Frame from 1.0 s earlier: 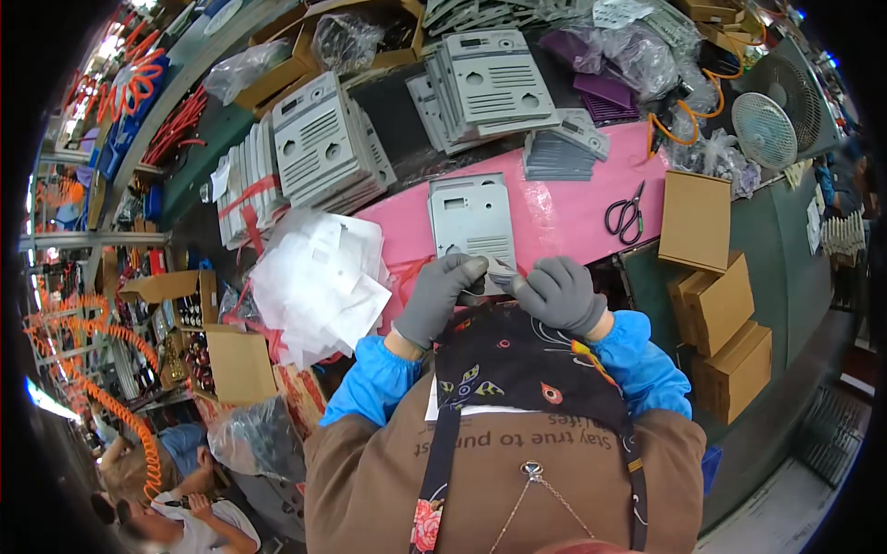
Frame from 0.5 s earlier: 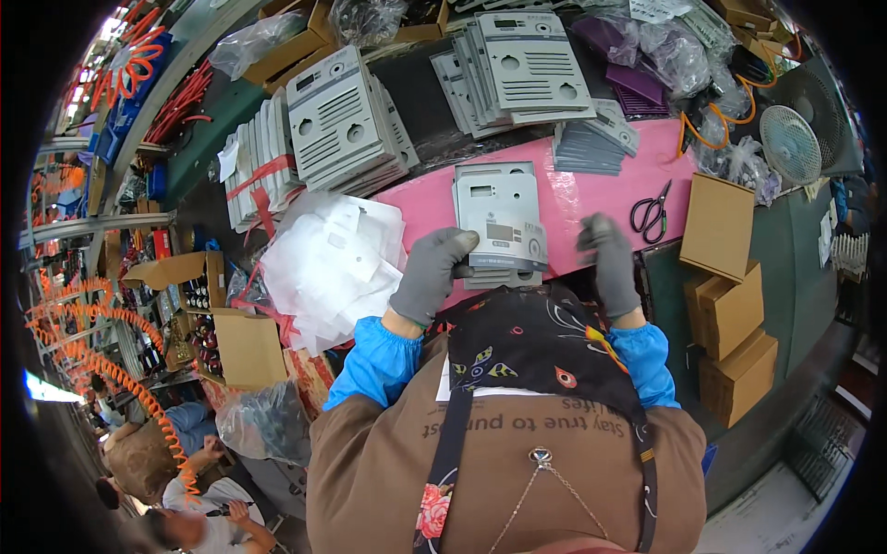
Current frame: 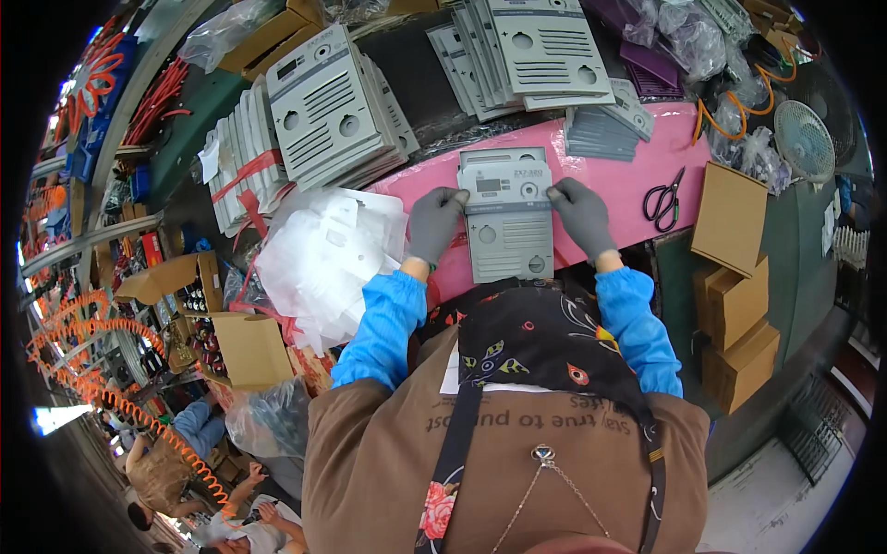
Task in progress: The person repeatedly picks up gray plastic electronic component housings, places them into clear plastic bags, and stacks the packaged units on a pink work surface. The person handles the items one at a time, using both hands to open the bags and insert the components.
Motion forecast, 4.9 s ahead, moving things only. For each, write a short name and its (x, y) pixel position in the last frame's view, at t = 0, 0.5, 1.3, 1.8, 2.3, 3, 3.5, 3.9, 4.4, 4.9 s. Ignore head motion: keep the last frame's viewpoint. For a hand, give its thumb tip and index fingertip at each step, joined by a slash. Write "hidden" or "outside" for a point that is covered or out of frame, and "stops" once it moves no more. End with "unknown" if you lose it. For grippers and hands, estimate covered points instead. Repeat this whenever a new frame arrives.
gray slotted housing panel: (507, 219) (507, 219) (507, 219) (507, 219) (507, 219) (507, 219) (507, 217) (510, 226) (567, 190) (540, 65)
gray printed faceplate label: (504, 186) (507, 184) (506, 184) (506, 184) (507, 184) (506, 183) (503, 179) (513, 169) (565, 36) outside
left hand: (465, 195)/(462, 198) (467, 190)/(465, 196) (466, 191)/(464, 197) (466, 191)/(463, 198) (467, 192)/(463, 198) (466, 191)/(462, 196) (470, 189)/(440, 192) (499, 226)/(490, 213) (510, 378)/(488, 345) outside
right hand: (553, 193)/(555, 191) (548, 188)/(556, 192) (547, 188)/(554, 194) (548, 187)/(554, 193) (548, 188)/(554, 194) (548, 188)/(553, 194) (548, 184)/(562, 190) (556, 202)/(565, 201) (635, 92)/(617, 90) (581, 9)/(571, 20)

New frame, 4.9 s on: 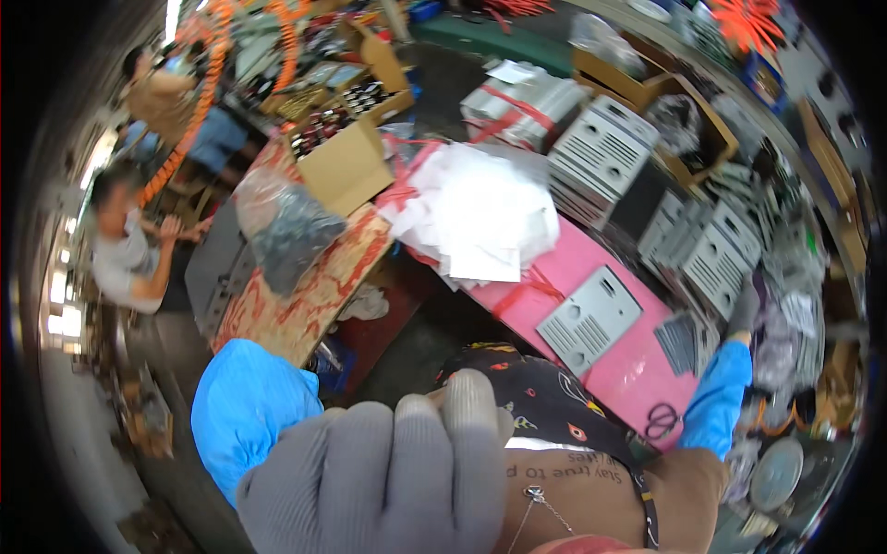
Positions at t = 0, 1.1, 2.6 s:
gray slotted housing panel: (723, 258) (774, 320) (808, 326)
left hand: (472, 407)/(460, 385) (659, 390)/(653, 342) (640, 312)/(627, 321)
right hand: (747, 272)/(735, 273) (674, 383)/(683, 379) (711, 383)/(719, 378)

